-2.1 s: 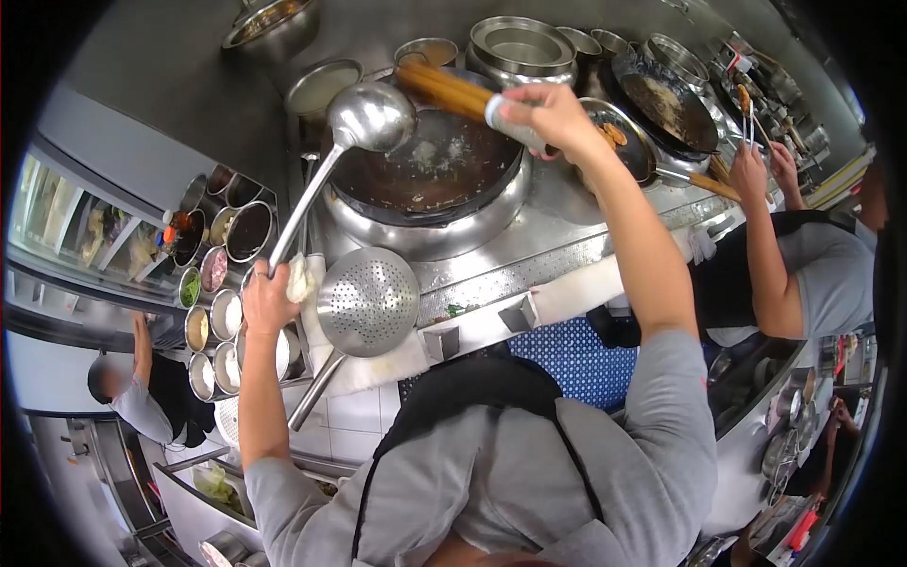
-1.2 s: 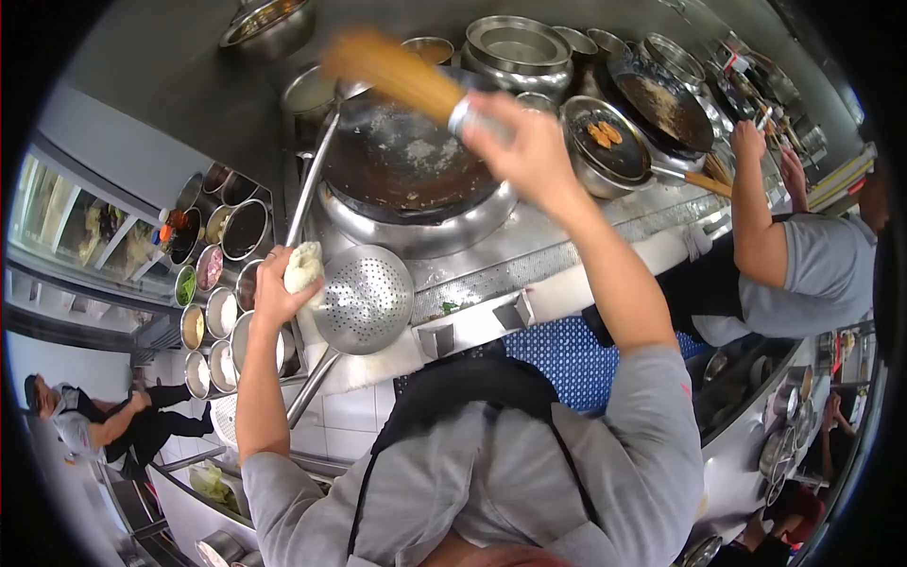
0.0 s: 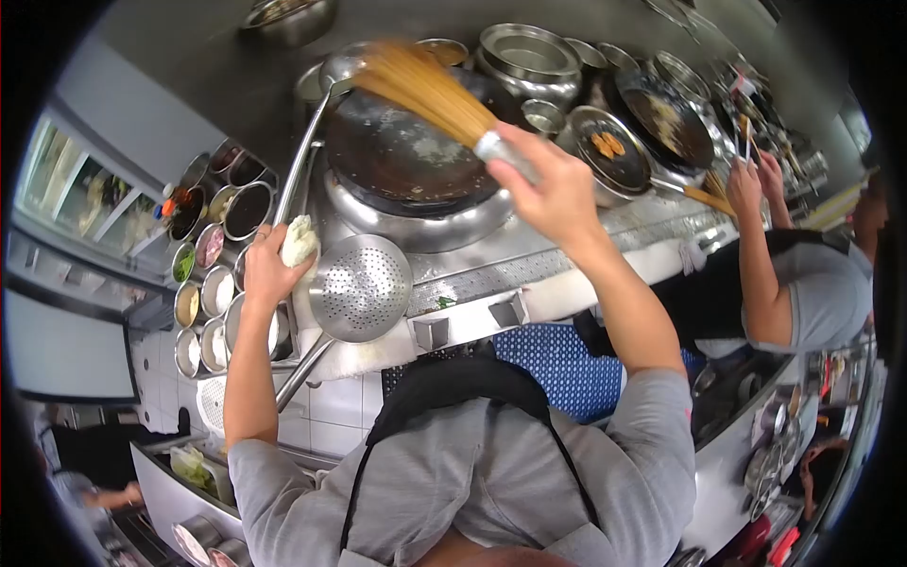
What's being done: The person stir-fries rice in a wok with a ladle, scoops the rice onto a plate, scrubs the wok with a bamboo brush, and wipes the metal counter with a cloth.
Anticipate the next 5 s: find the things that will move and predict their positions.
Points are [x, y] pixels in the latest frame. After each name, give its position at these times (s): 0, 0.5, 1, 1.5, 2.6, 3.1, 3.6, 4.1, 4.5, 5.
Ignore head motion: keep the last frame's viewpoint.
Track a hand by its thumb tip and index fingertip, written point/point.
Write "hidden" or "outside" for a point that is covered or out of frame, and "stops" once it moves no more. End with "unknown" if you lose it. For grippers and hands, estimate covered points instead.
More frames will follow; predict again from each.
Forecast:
steel ladle with wooden handle: [306, 145] [414, 147] [470, 199] [560, 255] hidden [558, 249] stops
bamboo wok brush: [446, 108] [487, 146] [549, 200] [633, 333] [389, 122] [372, 142] [379, 161] [442, 163] [427, 183] [485, 163]
small white folded cloth: [298, 242] [376, 270] [449, 289] [569, 299] [84, 467] [134, 460] [242, 389] [279, 370] [306, 330] [464, 223]
left hand: [309, 253]/[294, 233] [373, 283]/[393, 252] [452, 304]/[465, 262] [587, 310]/[566, 285] [127, 508]/[148, 516] [138, 461]/[156, 464] [230, 407]/[253, 359] [262, 369]/[284, 341] [298, 322]/[303, 301] [464, 235]/[453, 210]
right hand: [498, 164]/[503, 127] [534, 183]/[501, 183] [579, 242]/[562, 237] [636, 376]/[626, 363] [400, 134]/[402, 119] [391, 160]/[398, 136] [408, 178]/[403, 155] [472, 159]/[458, 140] [463, 187]/[450, 170] [520, 160]/[503, 148]

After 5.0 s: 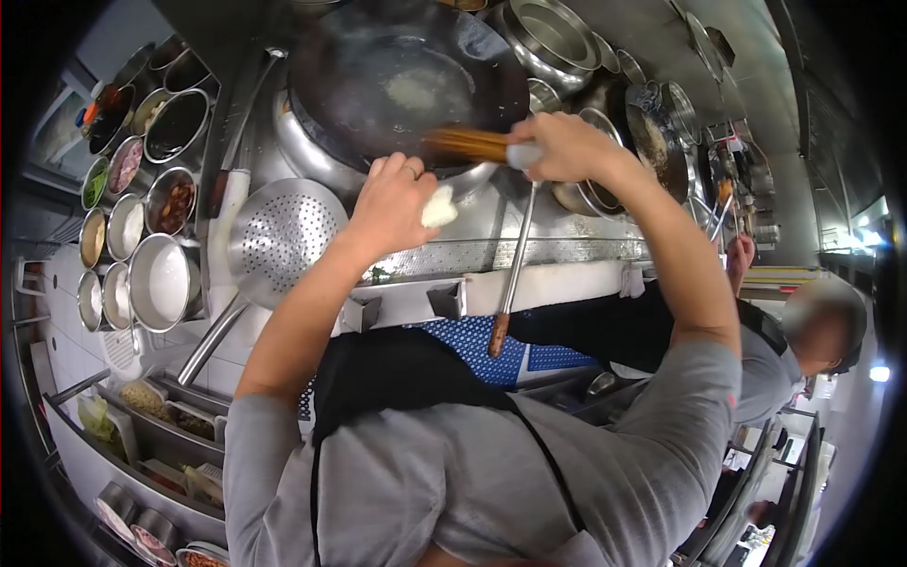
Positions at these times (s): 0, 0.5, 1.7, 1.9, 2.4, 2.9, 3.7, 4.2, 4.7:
bamboo wok brush: [485, 146] [451, 77] [462, 146] [520, 69] [490, 103] [378, 89] [507, 102] [460, 79] [554, 220]
small white folded cloth: [438, 208] [437, 208] [433, 211] [432, 213] [436, 217] [424, 226] [393, 169] [380, 172] [327, 180]
large black wok: [408, 85] [405, 85] [405, 85] [407, 84] [403, 81] [409, 85] [418, 76] [412, 86] [419, 105]
left hand: [433, 222]/[429, 189] [427, 222]/[424, 193] [421, 227]/[420, 199] [422, 228]/[421, 199] [424, 232]/[420, 204] [429, 241]/[425, 206] [397, 145]/[404, 153] [382, 154]/[386, 158] [339, 158]/[339, 165]
right hand: [529, 160]/[512, 136] [484, 109]/[480, 93] [513, 173]/[500, 138] [535, 86]/[535, 75] [507, 138]/[511, 121] [403, 110]/[401, 96] [528, 132]/[531, 119] [491, 107]/[491, 86] [561, 274]/[575, 247]

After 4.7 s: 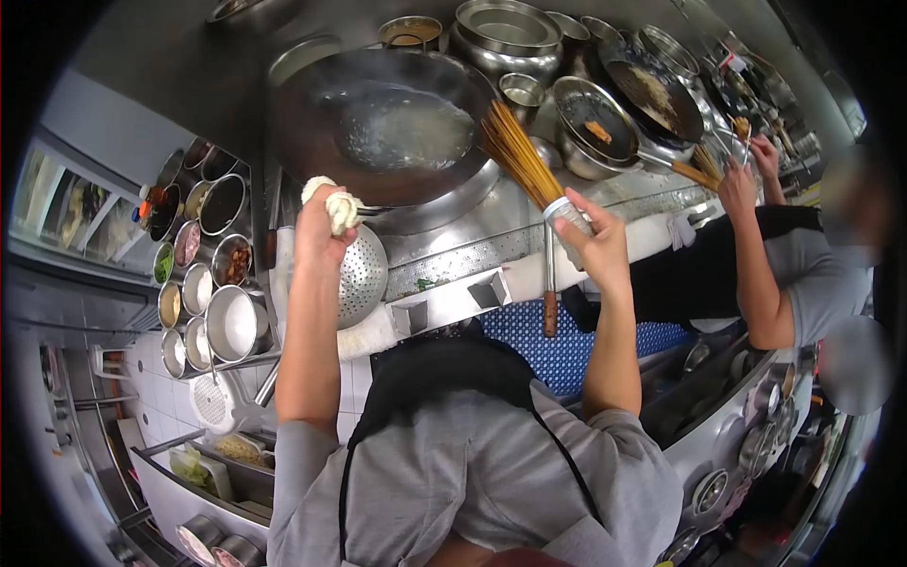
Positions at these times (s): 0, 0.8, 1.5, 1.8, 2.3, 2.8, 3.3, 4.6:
bamboo wok brush: [534, 176] [389, 156] [386, 189] [430, 189] [515, 253] [443, 124] [356, 129] [459, 36]
small white folded cloth: [335, 204] [343, 157] [331, 235] [321, 223] [344, 200] [391, 185] [382, 203] [419, 188]
large black wok: [385, 128] [415, 90] [417, 109] [393, 108] [378, 119] [379, 115] stops
left hand: [338, 185]/[340, 191] [355, 142]/[350, 144] [352, 234]/[334, 222] [333, 218]/[322, 208] [343, 183]/[343, 187] [389, 173]/[383, 179] [386, 187]/[388, 191] [431, 200]/[411, 179]
right hand: [558, 222]/[568, 195] [419, 217]/[431, 177] [413, 266]/[425, 210] [461, 242]/[464, 202] [521, 300]/[535, 269] [469, 166]/[464, 123] [369, 148]/[374, 126] [461, 66]/[470, 53]

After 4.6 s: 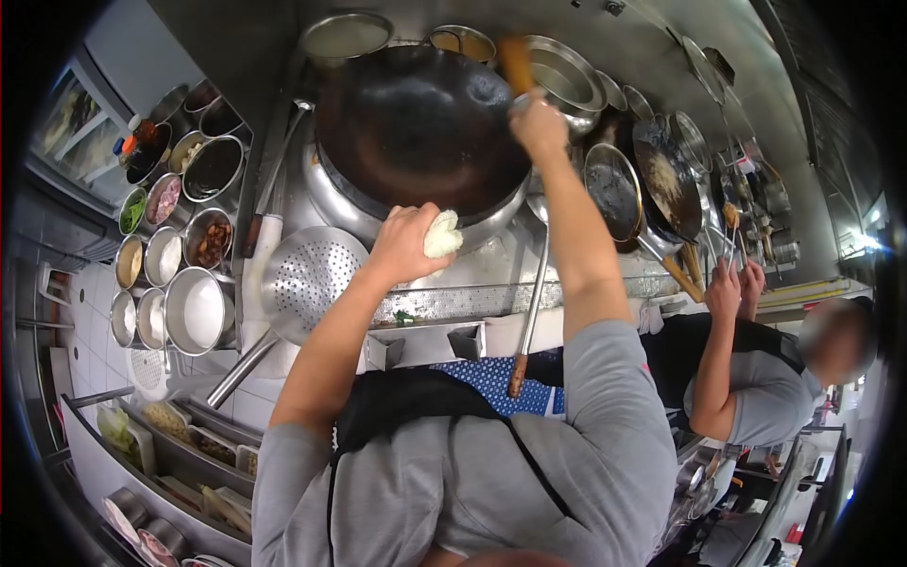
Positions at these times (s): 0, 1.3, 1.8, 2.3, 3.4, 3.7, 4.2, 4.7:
bamboo wok brush: [519, 74] [462, 177] [520, 234] [510, 280] [506, 288] stops
small white folded cloth: [442, 235] [444, 235] [445, 237] [454, 237] [442, 253] [438, 257] [429, 264] [431, 266]
left hand: [451, 252]/[437, 223] [453, 255]/[440, 223] [453, 257]/[441, 222] [460, 257]/[453, 207] [448, 264]/[451, 234] [449, 264]/[446, 231] [442, 265]/[437, 232] [444, 269]/[437, 236]
right hand: [519, 114]/[531, 103] [500, 193]/[494, 168] [506, 288]/[533, 278] [485, 347]/[497, 341] [438, 412]/[448, 409] [452, 433]/[458, 430] [473, 462]/[475, 456] [481, 464]/[482, 461]

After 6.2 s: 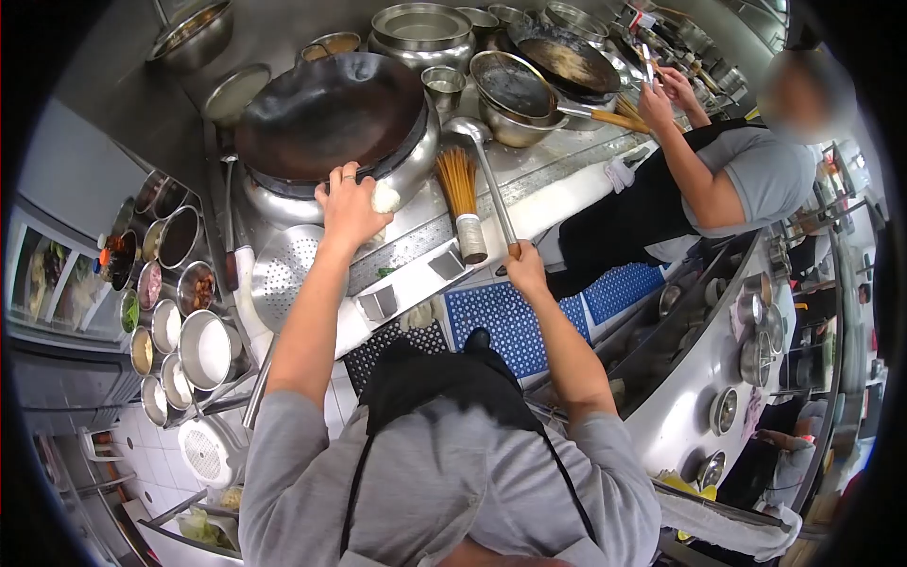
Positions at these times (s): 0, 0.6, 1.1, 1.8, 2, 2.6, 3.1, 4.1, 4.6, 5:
steel ladle with wooden handle: [495, 193] [484, 194] [491, 196] [428, 166] [458, 150] [440, 34] [432, 32] [431, 93] [469, 133] [489, 178]
small white folded cloth: [384, 198] [380, 202] [381, 196] [372, 184] stops
left hand: [386, 215]/[369, 191] [391, 207]/[376, 179] [383, 211]/[369, 186] [382, 200]/[365, 178] [386, 199]/[368, 177] [392, 197]/[375, 176] [395, 196]/[377, 175] [389, 201]/[374, 176] stops
right hand: [505, 253]/[509, 252] [489, 280]/[488, 283] [489, 305]/[494, 297] [453, 257]/[456, 252] [475, 248]/[480, 244] [450, 65]/[449, 67] [436, 24]/[442, 28] [455, 116]/[431, 100] [479, 187]/[468, 179] [505, 250]/[507, 235]

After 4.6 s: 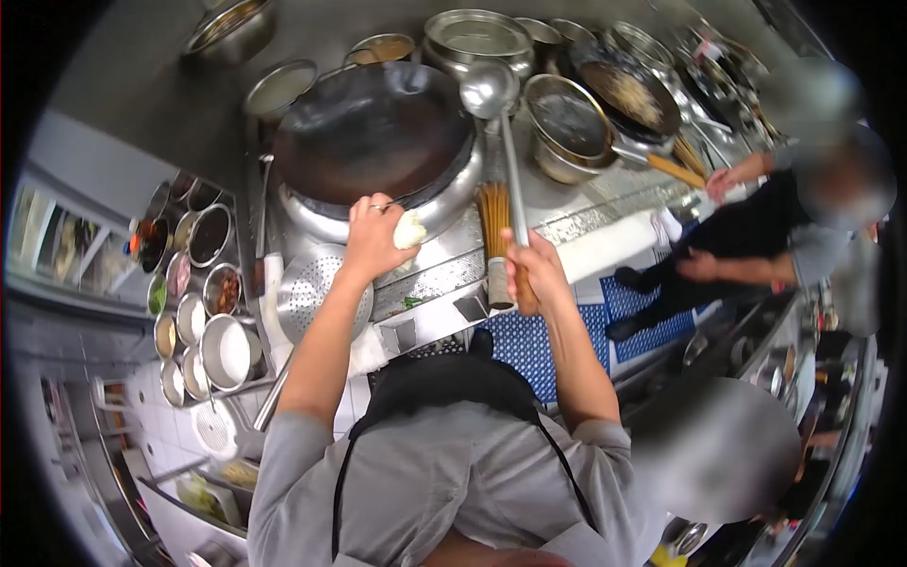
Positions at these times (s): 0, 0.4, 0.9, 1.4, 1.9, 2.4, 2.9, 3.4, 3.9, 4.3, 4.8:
steel ladle with wooden handle: [513, 177] [530, 220] [522, 245] [527, 257] stops
small white folded cloth: [408, 231] [409, 228] [378, 209] [389, 204] [395, 262] [425, 320] [425, 361] [443, 380] [445, 316] [433, 316] [433, 316]
left hand: [415, 246]/[401, 218] [417, 246]/[400, 217] [353, 191]/[381, 193] [378, 191]/[383, 190] [390, 237]/[400, 244] [426, 297]/[442, 310] [426, 340]/[443, 350] [436, 379]/[454, 371] [444, 336]/[434, 301] [458, 377]/[460, 356] [484, 377]/[481, 340]
right hand: [512, 248]/[503, 235] [532, 303]/[538, 287] [516, 322]/[534, 296] [466, 354]/[479, 338] [448, 362]/[459, 356] [477, 396]/[484, 384] [470, 442]/[473, 439] [465, 451]/[471, 450] [494, 468]/[496, 469] [498, 442]/[496, 444] [489, 377]/[486, 384]

